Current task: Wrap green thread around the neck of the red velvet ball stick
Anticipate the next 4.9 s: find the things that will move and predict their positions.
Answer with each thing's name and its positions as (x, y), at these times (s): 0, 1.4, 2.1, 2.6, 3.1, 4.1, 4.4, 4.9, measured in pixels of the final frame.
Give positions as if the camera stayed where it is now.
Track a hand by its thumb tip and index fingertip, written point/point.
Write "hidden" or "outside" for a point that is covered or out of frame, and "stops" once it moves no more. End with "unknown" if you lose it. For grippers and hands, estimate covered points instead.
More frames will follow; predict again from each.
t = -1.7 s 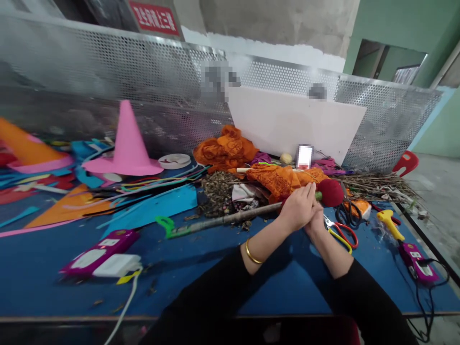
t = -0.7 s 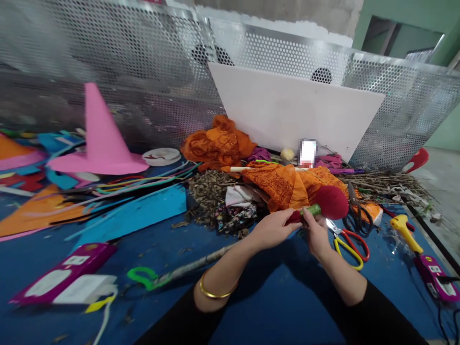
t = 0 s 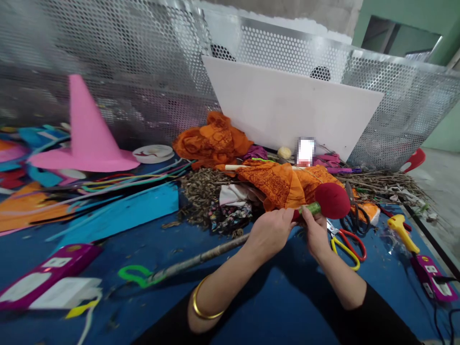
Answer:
stick with red velvet ball: (239, 241) (227, 249) (237, 234) (232, 237) (238, 238) (225, 245) (223, 241) (229, 242)
thin green thread: (313, 209) (308, 211) (308, 203) (305, 204) (307, 203) (300, 203) (295, 196) (299, 201)
left hand: (294, 222)/(288, 221) (289, 226)/(286, 225) (285, 217)/(292, 203) (284, 217)/(290, 208) (286, 216)/(294, 201) (283, 216)/(290, 203) (278, 210)/(283, 196) (283, 212)/(289, 199)
right hand: (303, 208)/(297, 213) (297, 211)/(292, 216) (308, 206)/(306, 213) (296, 211)/(304, 225) (299, 210)/(305, 227) (288, 221)/(287, 207) (298, 217)/(294, 224) (316, 205)/(311, 218)

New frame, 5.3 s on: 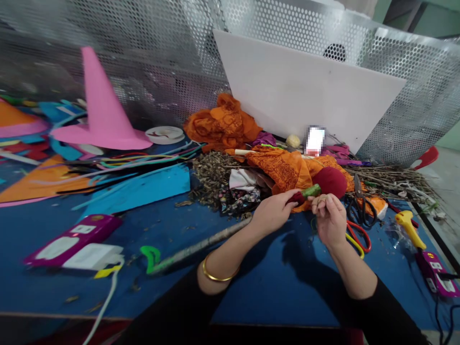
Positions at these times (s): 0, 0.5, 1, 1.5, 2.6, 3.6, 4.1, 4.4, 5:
stick with red velvet ball: (243, 223) (249, 222) (249, 221) (248, 223) (237, 214) (232, 213) (233, 215) (242, 218) (250, 218)
thin green thread: (312, 193) (315, 197) (317, 212) (318, 213) (314, 199) (309, 191) (309, 189) (314, 196) (315, 196)
left hand: (294, 202)/(300, 192) (296, 204)/(299, 197) (298, 212)/(298, 208) (296, 216)/(299, 212) (293, 206)/(298, 199) (289, 201)/(296, 192) (290, 200)/(297, 190) (296, 204)/(302, 196) (299, 204)/(301, 195)
right hand: (327, 196)/(322, 208) (315, 198)/(312, 208) (318, 200)/(313, 212) (318, 198)/(314, 210) (325, 193)/(323, 201) (320, 196)/(320, 187) (301, 210)/(300, 220) (315, 218)/(306, 235) (322, 203)/(324, 223)

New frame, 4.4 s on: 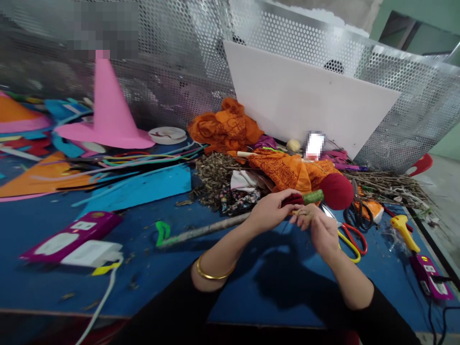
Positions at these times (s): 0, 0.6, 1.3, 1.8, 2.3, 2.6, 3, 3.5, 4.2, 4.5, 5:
stick with red velvet ball: (243, 218) (250, 219) (245, 219) (247, 220) (244, 217) (241, 216) (225, 207) (233, 204) (234, 214) (229, 217) (236, 220)
thin green thread: (313, 197) (315, 198) (314, 211) (314, 213) (316, 207) (316, 207) (311, 190) (307, 207) (308, 190) (302, 182) (313, 194)
left hand: (295, 206)/(301, 199) (298, 206)/(301, 198) (296, 214)/(297, 210) (295, 218)/(301, 213) (301, 219)/(308, 210) (301, 218)/(307, 213) (285, 196)/(289, 189) (287, 210)/(295, 205) (290, 200)/(296, 193) (286, 193)/(290, 185) (295, 205)/(300, 195)
right hand: (314, 218)/(305, 234) (320, 205)/(322, 224) (321, 202)/(310, 214) (318, 201)/(306, 204) (320, 195)/(312, 199) (318, 196)/(310, 201) (332, 196)/(328, 206) (348, 187)/(346, 193) (304, 215)/(300, 222) (307, 208)/(305, 212) (295, 213)/(298, 196)

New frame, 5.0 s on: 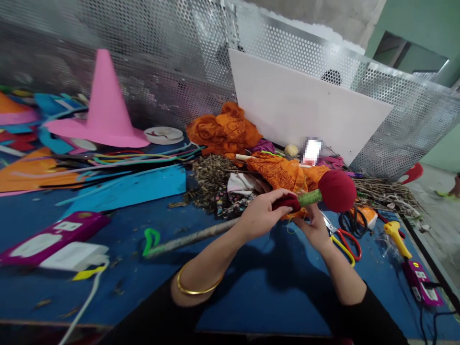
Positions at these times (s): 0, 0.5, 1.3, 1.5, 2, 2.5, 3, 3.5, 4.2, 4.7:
stick with red velvet ball: (233, 223) (241, 222) (248, 222) (249, 219) (240, 219) (245, 223) (243, 222) (240, 220) (226, 202) (233, 214)
thin green thread: (310, 198) (311, 202) (313, 205) (314, 203) (311, 204) (312, 217) (314, 221) (314, 211) (301, 209) (304, 207)
left hand: (292, 209)/(298, 200) (293, 210)/(298, 205) (296, 214)/(298, 203) (296, 212)/(304, 198) (291, 211)/(294, 204) (297, 223)/(297, 225) (297, 225)/(295, 224) (297, 223)/(304, 216) (280, 213)/(289, 205) (286, 211)/(295, 199)
right hand: (292, 217)/(295, 201) (311, 219)/(301, 232) (316, 211)/(312, 223) (320, 207)/(317, 218) (319, 213)/(313, 223) (322, 213)/(314, 228) (315, 204)/(311, 217) (319, 201)/(315, 213) (345, 193)/(342, 201) unknown

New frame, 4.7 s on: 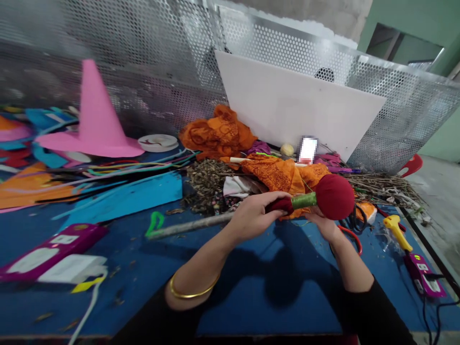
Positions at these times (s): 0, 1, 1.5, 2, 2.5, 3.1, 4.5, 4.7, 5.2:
stick with red velvet ball: (228, 218) (243, 226) (240, 226) (239, 225) (241, 230) (236, 227) (228, 220) (227, 223) (232, 225)
thin green thread: (301, 206) (309, 200) (307, 202) (307, 215) (308, 216) (308, 211) hidden (303, 197) (309, 199)
left hand: (282, 211)/(290, 199) (292, 211)/(297, 201) (290, 211)/(294, 203) (298, 223)/(294, 218) (293, 224)/(295, 219) (295, 224)/(302, 214) (285, 212)/(292, 204) (284, 207)/(290, 197) (288, 210)/(294, 200)

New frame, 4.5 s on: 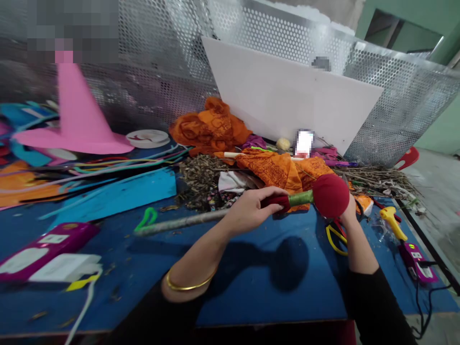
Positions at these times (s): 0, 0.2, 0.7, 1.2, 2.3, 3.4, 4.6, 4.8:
stick with red velvet ball: (223, 215) (223, 217) (228, 220) (229, 221) (237, 222) (236, 224) (238, 221) (234, 219)
thin green thread: hidden (300, 190) (305, 193) (299, 190) (299, 204) (303, 205) (309, 206) (312, 216)
left hand: (281, 206)/(288, 198) (280, 200)/(286, 191) (285, 203)/(291, 193) (284, 201)/(288, 193) (289, 211)/(295, 208) (290, 218)/(292, 213) (298, 224)/(304, 221) (296, 220)/(303, 215)

